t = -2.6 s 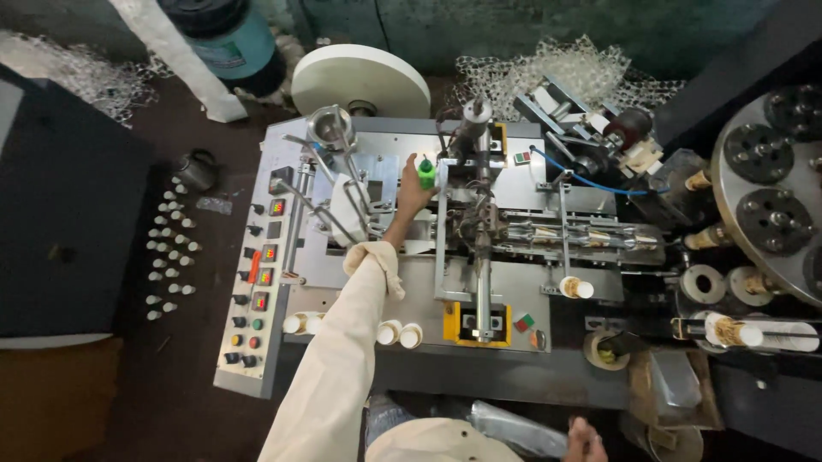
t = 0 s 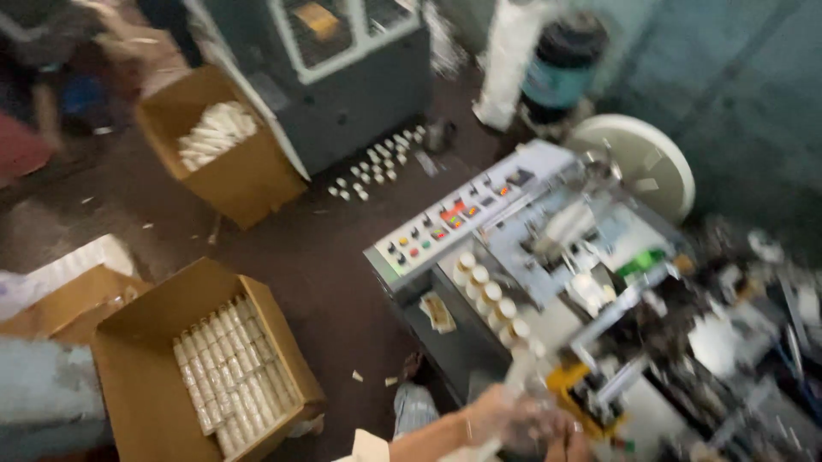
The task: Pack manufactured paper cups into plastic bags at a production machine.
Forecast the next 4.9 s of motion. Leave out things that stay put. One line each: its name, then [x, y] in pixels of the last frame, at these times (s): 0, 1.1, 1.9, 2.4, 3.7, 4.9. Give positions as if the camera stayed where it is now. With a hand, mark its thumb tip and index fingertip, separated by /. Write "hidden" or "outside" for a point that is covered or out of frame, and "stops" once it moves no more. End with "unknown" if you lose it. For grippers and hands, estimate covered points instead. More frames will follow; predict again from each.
bundle of clear plastic bags: [511, 391] [508, 413] [495, 392] [448, 374] [512, 361] [476, 380]
short stack of paper cups: [530, 352] [549, 389] [481, 457] [441, 431] hidden hidden
clear plastic bag: [533, 424] [544, 402] [477, 459] [435, 435] hidden hidden
clear plastic bag: hidden hidden hidden hidden [533, 397] [514, 402]
left hand: [532, 412]/[532, 424] [526, 389]/[523, 392] [511, 411]/[512, 413] [457, 403]/[463, 396] [526, 377]/[526, 389] [526, 401]/[524, 408]
right hand: [553, 437]/[547, 430] [561, 385]/[560, 377] [520, 411]/[505, 406] [478, 383]/[470, 375] [544, 409]/[539, 400] [552, 392]/[547, 394]

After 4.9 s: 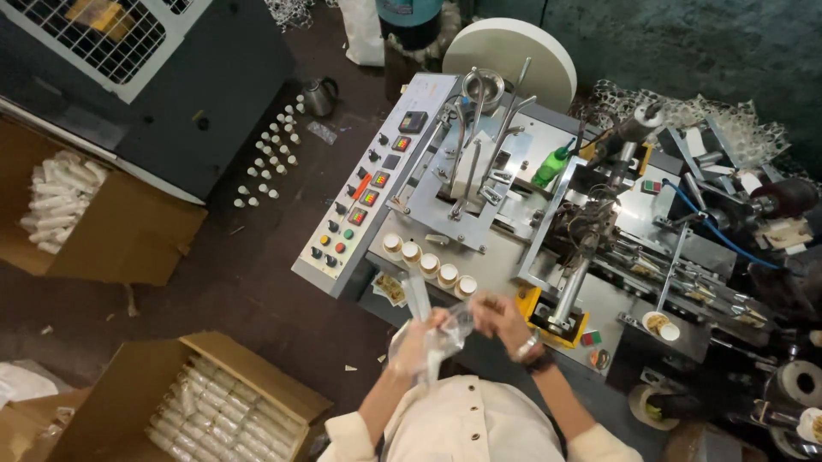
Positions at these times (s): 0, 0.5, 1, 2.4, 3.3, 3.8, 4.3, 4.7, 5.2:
bundle of clear plastic bags: [420, 314] [458, 324] [432, 330] [417, 330] [418, 300] [432, 299] [438, 311] [448, 314] [425, 310]
short stack of paper cups: [466, 286] [481, 328] [434, 377] hidden hidden hidden hidden hidden hidden
short stack of paper cups: [447, 275] [447, 275] [447, 275] [447, 275] [447, 275] [447, 275] [447, 275] [474, 283] [425, 371]
clear plastic bag: [443, 336] [485, 337] [439, 376] hidden hidden hidden hidden hidden hidden
clear plastic bag: hidden hidden hidden [438, 314] [441, 319] [451, 332] [439, 348] [488, 310] [423, 377]
left hand: [454, 328]/[456, 334] [471, 316]/[475, 316] [446, 340]/[454, 342] [420, 324]/[423, 323] [430, 308]/[433, 318] [444, 312]/[442, 322] [449, 351]/[452, 347] [458, 293]/[457, 298] [434, 324]/[438, 324]
right hand: [470, 315]/[467, 316] [484, 303]/[487, 296] [460, 322]/[452, 331] [446, 323]/[446, 328] [460, 300]/[449, 300] [473, 307]/[468, 318] [463, 338]/[457, 336] [474, 282]/[479, 269] [462, 334]/[451, 350]

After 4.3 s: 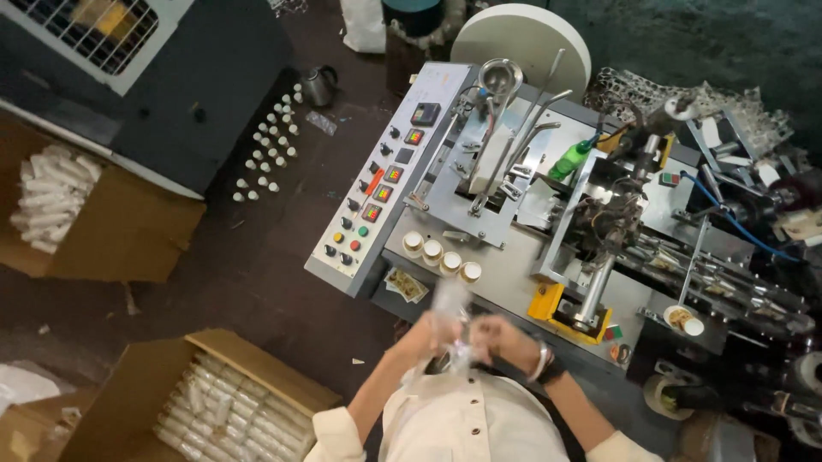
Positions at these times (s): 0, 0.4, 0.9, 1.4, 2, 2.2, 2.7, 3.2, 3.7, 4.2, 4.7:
bundle of clear plastic bags: [446, 312] [455, 311] [432, 309] [400, 315] [400, 311] [398, 311] [412, 307] [422, 302] [411, 304] [414, 301] [399, 271]
short stack of paper cups: [471, 272] [480, 280] [436, 370] [411, 378] hidden hidden hidden hidden hidden hidden hidden
short stack of paper cups: [451, 263] [451, 263] [451, 263] [451, 263] [451, 263] [451, 263] [451, 263] [451, 263] [451, 263] [451, 263] [425, 290]
clear plastic bag: [450, 349] [496, 305] [435, 375] [410, 386] hidden hidden hidden hidden hidden hidden hidden
clear plastic bag: hidden hidden hidden hidden hidden hidden [432, 312] [437, 334] [441, 344] [466, 324] [417, 297]
left hand: [460, 351]/[462, 347] [464, 289]/[463, 294] [443, 323]/[446, 322] [410, 336]/[416, 334] [370, 341]/[353, 302] [398, 339]/[376, 298] [431, 329]/[432, 320] [434, 307]/[439, 315] [429, 312]/[431, 321] [443, 306]/[443, 308] [417, 280]/[422, 289]
right hand: [474, 338]/[467, 336] [480, 278]/[485, 265] [470, 330]/[460, 345] [413, 330]/[404, 322] [405, 317]/[400, 309] [414, 312]/[416, 315] [445, 318]/[445, 325] [468, 313]/[460, 307] [464, 313]/[458, 326] [461, 290]/[458, 291] [442, 269]/[447, 264]

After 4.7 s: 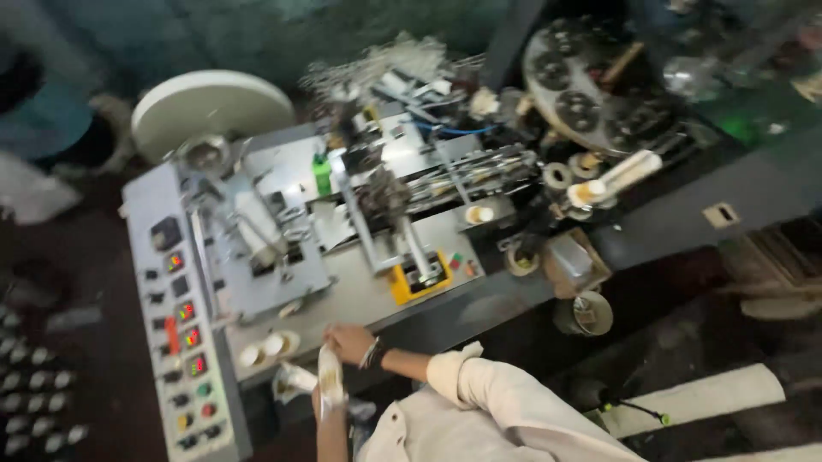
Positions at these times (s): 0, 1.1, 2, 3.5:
bundle of clear plastic bags: [301, 380] outside [317, 383] [306, 395]
left hand: [323, 371]/[334, 372] outside [336, 390]/[333, 388] [314, 399]/[326, 400]
right hand: [327, 346]/[328, 339] [308, 449]/[304, 434] [343, 369]/[347, 368] [329, 359]/[334, 371]

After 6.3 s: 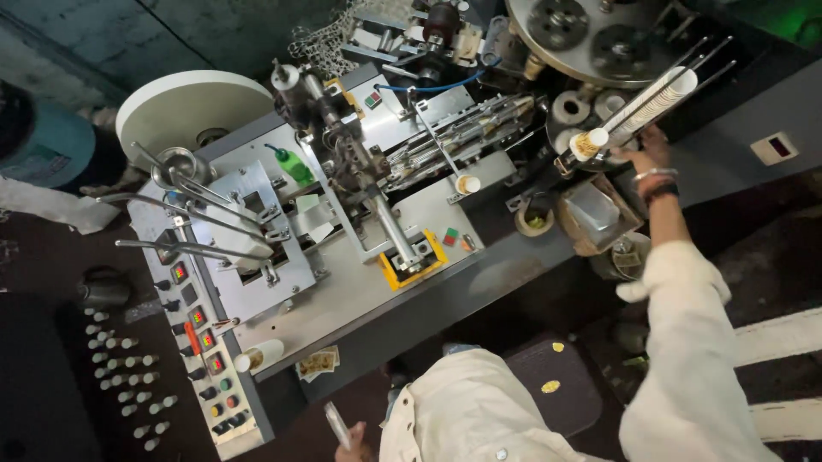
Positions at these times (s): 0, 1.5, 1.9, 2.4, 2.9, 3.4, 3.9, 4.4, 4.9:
bundle of clear plastic bags: [339, 426] [296, 428] [309, 450] [299, 453] outside outside outside [302, 437] [281, 459]
long stack of paper cups: [655, 103] [351, 369] [317, 411] [316, 415] outside outside [293, 454] [317, 425] [296, 442]
short stack of paper cups: hidden hidden hidden hidden [325, 356] [290, 372] [255, 396] stops
left hand: [363, 434]/[365, 436] [314, 419]/[306, 403] outside/[319, 413] outside/[322, 448] outside/[274, 458] outside/[287, 444] outside/[296, 433] [301, 438]/[333, 427] [289, 447]/[309, 433]
right hand: [610, 156]/[626, 125] [372, 350]/[373, 304] [327, 374]/[329, 360] [328, 400]/[335, 376] [328, 364]/[333, 339] [306, 373]/[303, 346] [313, 399]/[313, 367] [319, 445]/[321, 403] [331, 360]/[341, 331]

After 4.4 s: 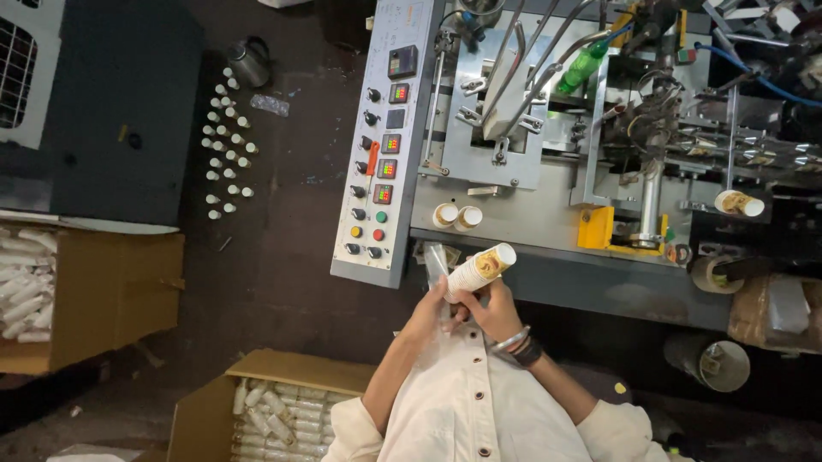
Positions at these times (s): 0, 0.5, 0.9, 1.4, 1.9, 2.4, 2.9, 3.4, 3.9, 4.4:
bundle of clear plastic bags: [437, 276] [397, 281] [400, 277] [423, 260] [416, 281] [480, 280] [484, 309] [437, 301] [474, 295] [455, 267]
long stack of paper cups: [473, 275] [424, 276] [430, 274] [529, 259] [738, 206] [715, 213] stops
short stack of paper cups: hidden [493, 221] [471, 221] stops
clear plastic bag: hidden hidden hidden hidden hidden hidden [515, 271] [454, 333] [503, 343] [517, 205]
left hand: [439, 276]/[465, 284] [411, 277]/[427, 276] [412, 274]/[430, 273] [430, 275]/[444, 269] [421, 280]/[423, 277] [476, 286]/[481, 291] [491, 332]/[482, 301] [463, 288]/[470, 288] [486, 308]/[488, 308] [462, 234]/[465, 231]
right hand: [461, 291]/[475, 259] [479, 230]/[500, 211] [482, 233]/[510, 209] [518, 265]/[527, 246] [727, 202]/[761, 197] [681, 225]/[727, 217] [535, 244]/[533, 246] [486, 278]/[477, 276] [486, 305]/[490, 313] [483, 215]/[483, 213]

